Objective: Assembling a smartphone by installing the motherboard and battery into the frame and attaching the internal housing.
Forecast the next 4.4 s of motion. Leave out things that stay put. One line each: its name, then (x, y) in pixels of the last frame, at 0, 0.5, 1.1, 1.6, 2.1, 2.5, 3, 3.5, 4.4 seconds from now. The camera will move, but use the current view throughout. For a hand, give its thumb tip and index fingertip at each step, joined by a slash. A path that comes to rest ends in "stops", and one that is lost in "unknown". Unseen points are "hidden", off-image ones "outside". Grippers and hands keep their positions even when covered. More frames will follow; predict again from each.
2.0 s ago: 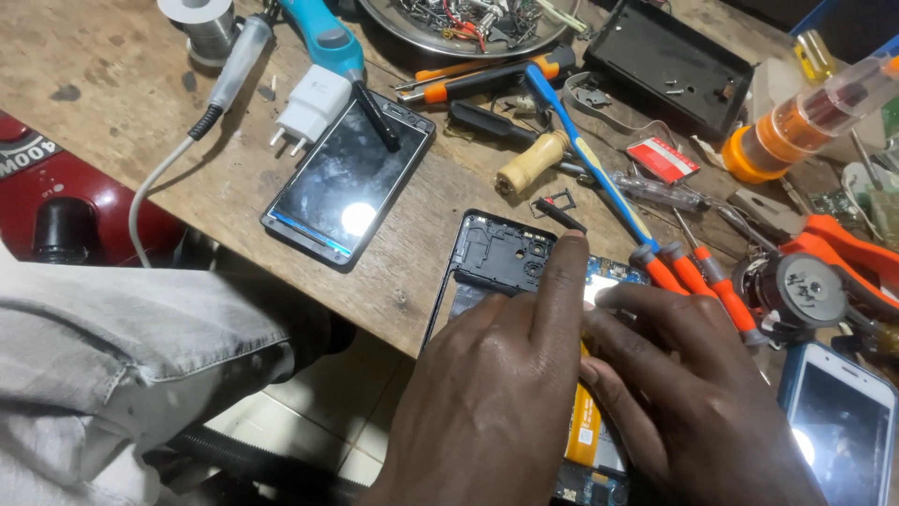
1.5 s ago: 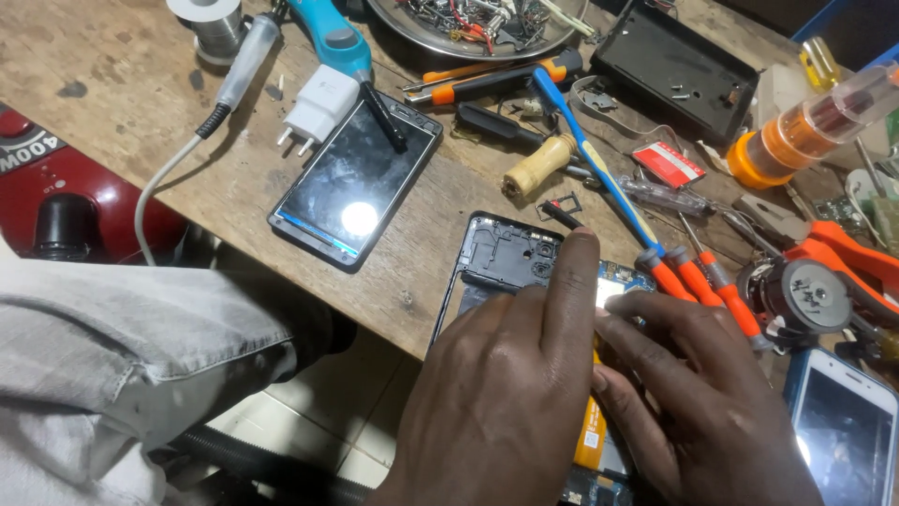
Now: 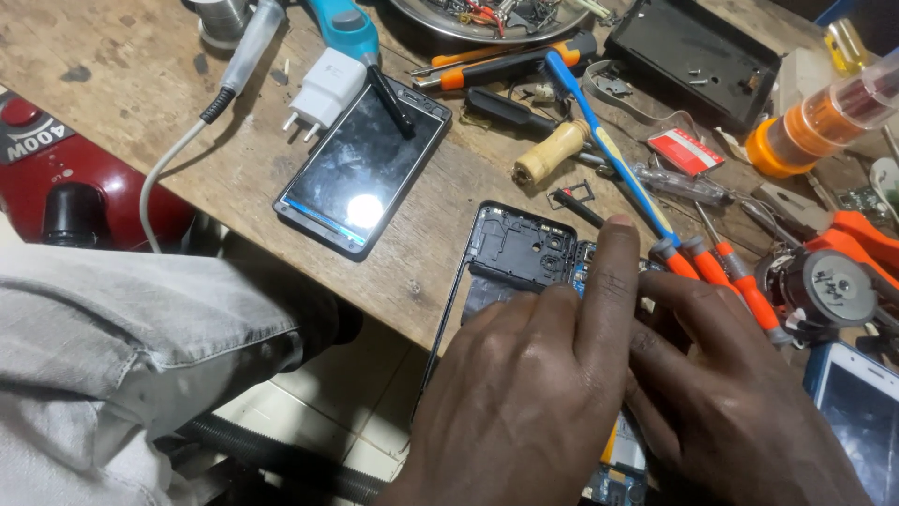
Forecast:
smartphone body with battery and orange ribbon cable: (624, 426) (625, 410) (614, 392) (611, 393) (610, 395) (610, 395) (609, 401) (615, 392) (610, 389)
left hand: (577, 321)/(618, 221) (579, 327)/(621, 218) (576, 334)/(598, 210) (574, 322)/(593, 210) (571, 325)/(594, 213) (580, 325)/(596, 214) (580, 347)/(603, 226) (580, 343)/(608, 233) (587, 331)/(601, 234)
right hand: (604, 362)/(591, 314) (614, 368)/(594, 310) (608, 355)/(597, 307) (610, 352)/(592, 302) (609, 351)/(594, 304) (607, 360)/(596, 309) (610, 385)/(588, 339) (610, 344)/(609, 316) (609, 350)/(603, 303)

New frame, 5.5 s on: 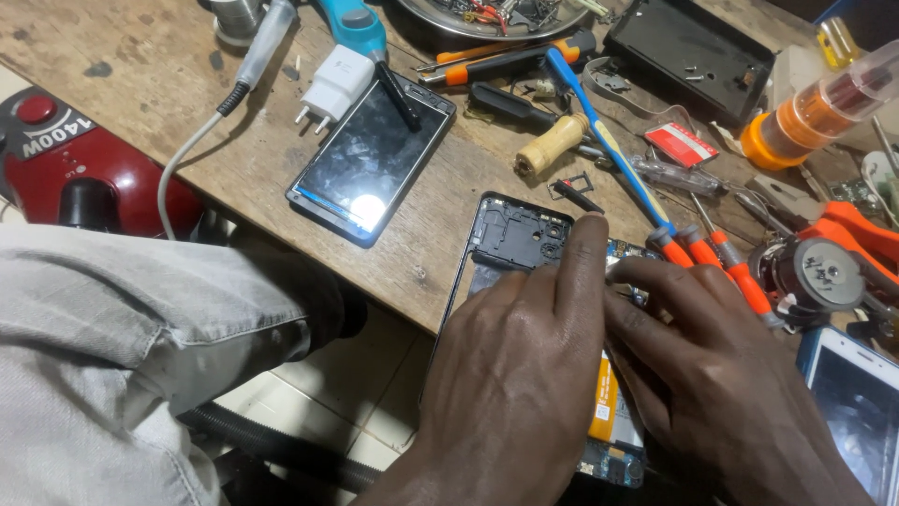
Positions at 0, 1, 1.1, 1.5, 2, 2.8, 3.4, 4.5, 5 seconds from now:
smartphone body with battery and orange ribbon cable: (607, 368) (629, 380) (625, 377) (617, 376) (641, 387) (637, 454) stops
black internal phone housing frame: (506, 263) (506, 263) (506, 263) (506, 263) (531, 306) (517, 284) (596, 312) (605, 348) (605, 353)
left hand: (579, 319)/(595, 217) (587, 330)/(606, 227) (589, 330)/(606, 226) (580, 330)/(603, 227) (540, 305)/(511, 288) (496, 373)/(474, 296) (586, 467)/(615, 414) (546, 416)/(524, 366) (542, 424)/(535, 399)
right hand: (603, 334)/(590, 296) (617, 327)/(599, 287) (615, 325)/(602, 286) (606, 327)/(593, 294) (620, 350)/(614, 288) (679, 382)/(666, 330) (645, 379)/(603, 357) (680, 403)/(648, 403) (677, 415)/(649, 408)

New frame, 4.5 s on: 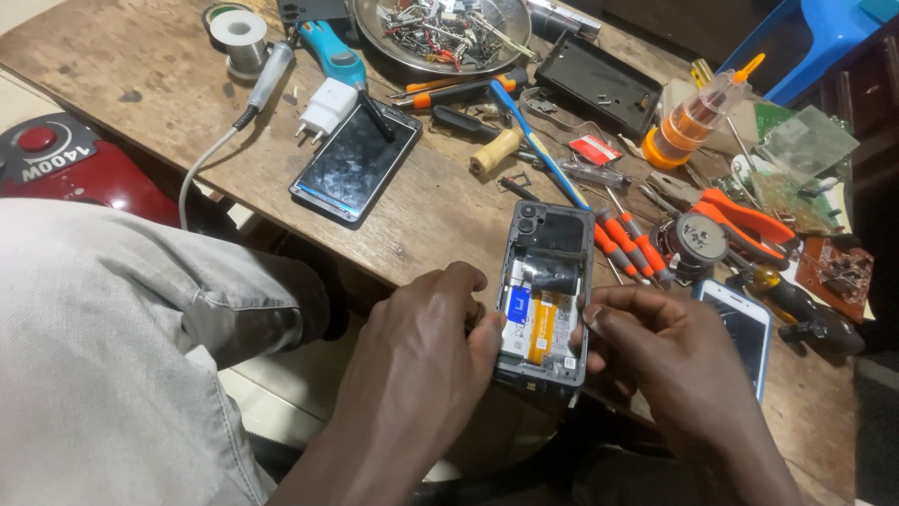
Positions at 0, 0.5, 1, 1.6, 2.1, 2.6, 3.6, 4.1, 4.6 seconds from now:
smartphone body with battery and orange ribbon cable: (544, 309) (544, 309) (545, 311) (541, 310) (543, 306) (548, 301) (570, 282) (523, 304) (509, 330)
black internal phone housing frame: (545, 295) (545, 299) (546, 303) (542, 304) (543, 303) (547, 300) (566, 282) (519, 308) (508, 336)
left hand: (494, 322)/(478, 292) (493, 332)/(488, 318) (492, 337)/(500, 320) (496, 346)/(497, 322) (502, 361)/(506, 314) (518, 324)/(513, 305) (517, 312)/(548, 300) (480, 245)/(502, 254) (468, 236)/(498, 258)
right hand: (592, 315)/(572, 321) (590, 323)/(573, 325) (592, 327)/(579, 331) (593, 334)/(578, 334) (588, 334)/(577, 336) (588, 327)/(576, 327) (604, 300)/(591, 294) (563, 328)/(546, 314) (549, 354)/(539, 340)

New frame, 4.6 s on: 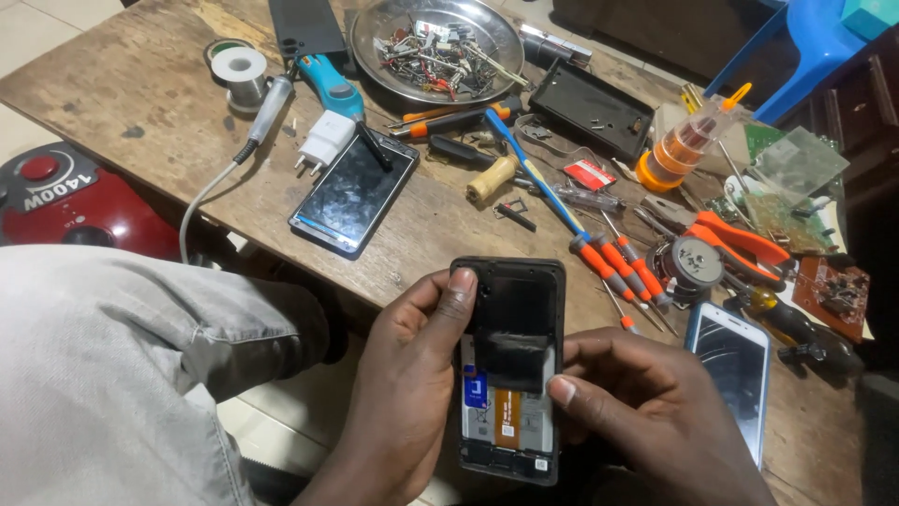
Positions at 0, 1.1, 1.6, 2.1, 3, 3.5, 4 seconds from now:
smartphone body with battery and orange ribbon cable: (508, 374) (512, 397) (531, 399) (578, 389) (592, 395) (596, 411) (633, 425)
black internal phone housing frame: (508, 368) (514, 390) (532, 392) (579, 384) (595, 391) (598, 411) (634, 425)
left hand: (466, 271)/(496, 292) (509, 300)/(511, 307) (535, 323)/(530, 318) (561, 337)/(587, 323) (558, 325)/(634, 412) (581, 359)/(614, 417) (612, 401)/(624, 405)
right hand: (550, 386)/(539, 370) (559, 348)/(552, 329) (556, 349)/(547, 332) (629, 356)/(611, 346) (671, 323)/(630, 313) (656, 368)/(624, 312) (653, 377)/(642, 358)

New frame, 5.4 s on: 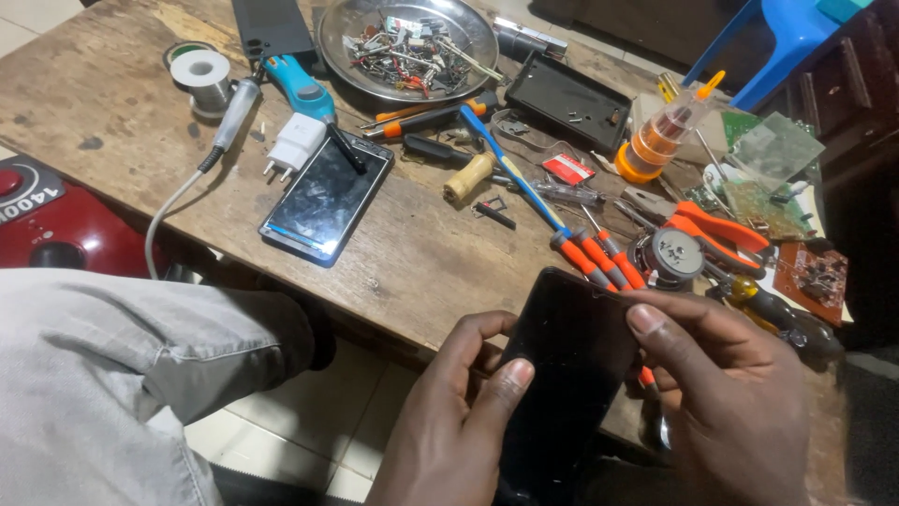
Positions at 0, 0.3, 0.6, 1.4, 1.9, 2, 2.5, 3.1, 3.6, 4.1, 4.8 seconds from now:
smartphone body with battery and orange ribbon cable: (562, 387) (565, 387) (571, 393) (573, 405) (578, 397) (579, 394) (579, 390) (569, 363) (574, 368) (572, 393) (569, 402)
left hand: (521, 365)/(529, 328) (524, 363)/(531, 328) (534, 375)/(544, 338) (553, 393)/(567, 361) (556, 393)/(569, 364) (558, 392)/(570, 365) (555, 388)/(563, 347) (519, 334)/(518, 319) (517, 336)/(517, 323) (538, 357)/(549, 341) (538, 357)/(550, 334)
right hand: (637, 314)/(623, 299) (643, 317)/(633, 306) (640, 333)/(635, 310) (640, 342)/(626, 322) (630, 346)/(614, 337) (622, 357)/(607, 335) (637, 360)/(636, 335) (632, 361)/(629, 337) (620, 362)/(617, 346) (579, 378)/(588, 369) (569, 377)/(577, 366)

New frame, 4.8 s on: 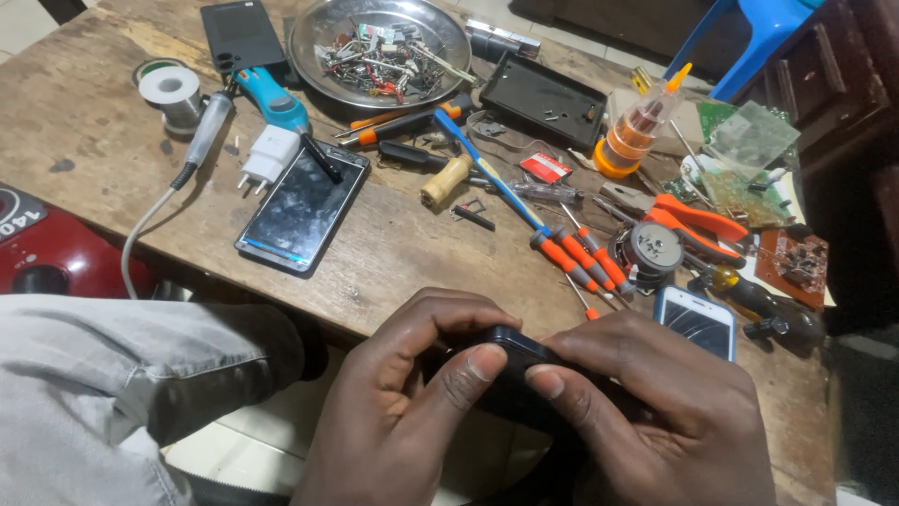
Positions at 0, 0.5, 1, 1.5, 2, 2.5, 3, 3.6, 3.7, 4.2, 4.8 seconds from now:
smartphone body with battery and orange ribbon cable: (531, 394) (520, 402) (539, 382) (523, 397) (528, 405) (529, 414) (571, 385) (560, 393) (565, 385) (539, 394) (542, 400)
left hand: (496, 350)/(510, 327) (483, 346)/(501, 334) (475, 326)/(460, 284) (485, 341)/(486, 307) (493, 358)/(491, 322) (505, 370)/(503, 335) (520, 384)/(528, 343) (520, 396)/(527, 356) (524, 390)/(526, 329) (512, 381)/(529, 348) (518, 394)/(533, 363)
right hand: (532, 368)/(541, 357) (517, 373)/(526, 364) (581, 333)/(581, 319) (572, 345)/(565, 325) (585, 361)/(578, 336) (568, 375)/(562, 336) (540, 392)/(543, 353) (538, 396)/(548, 365) (555, 388)/(557, 359) (611, 337)/(592, 312) (597, 345)/(578, 325)

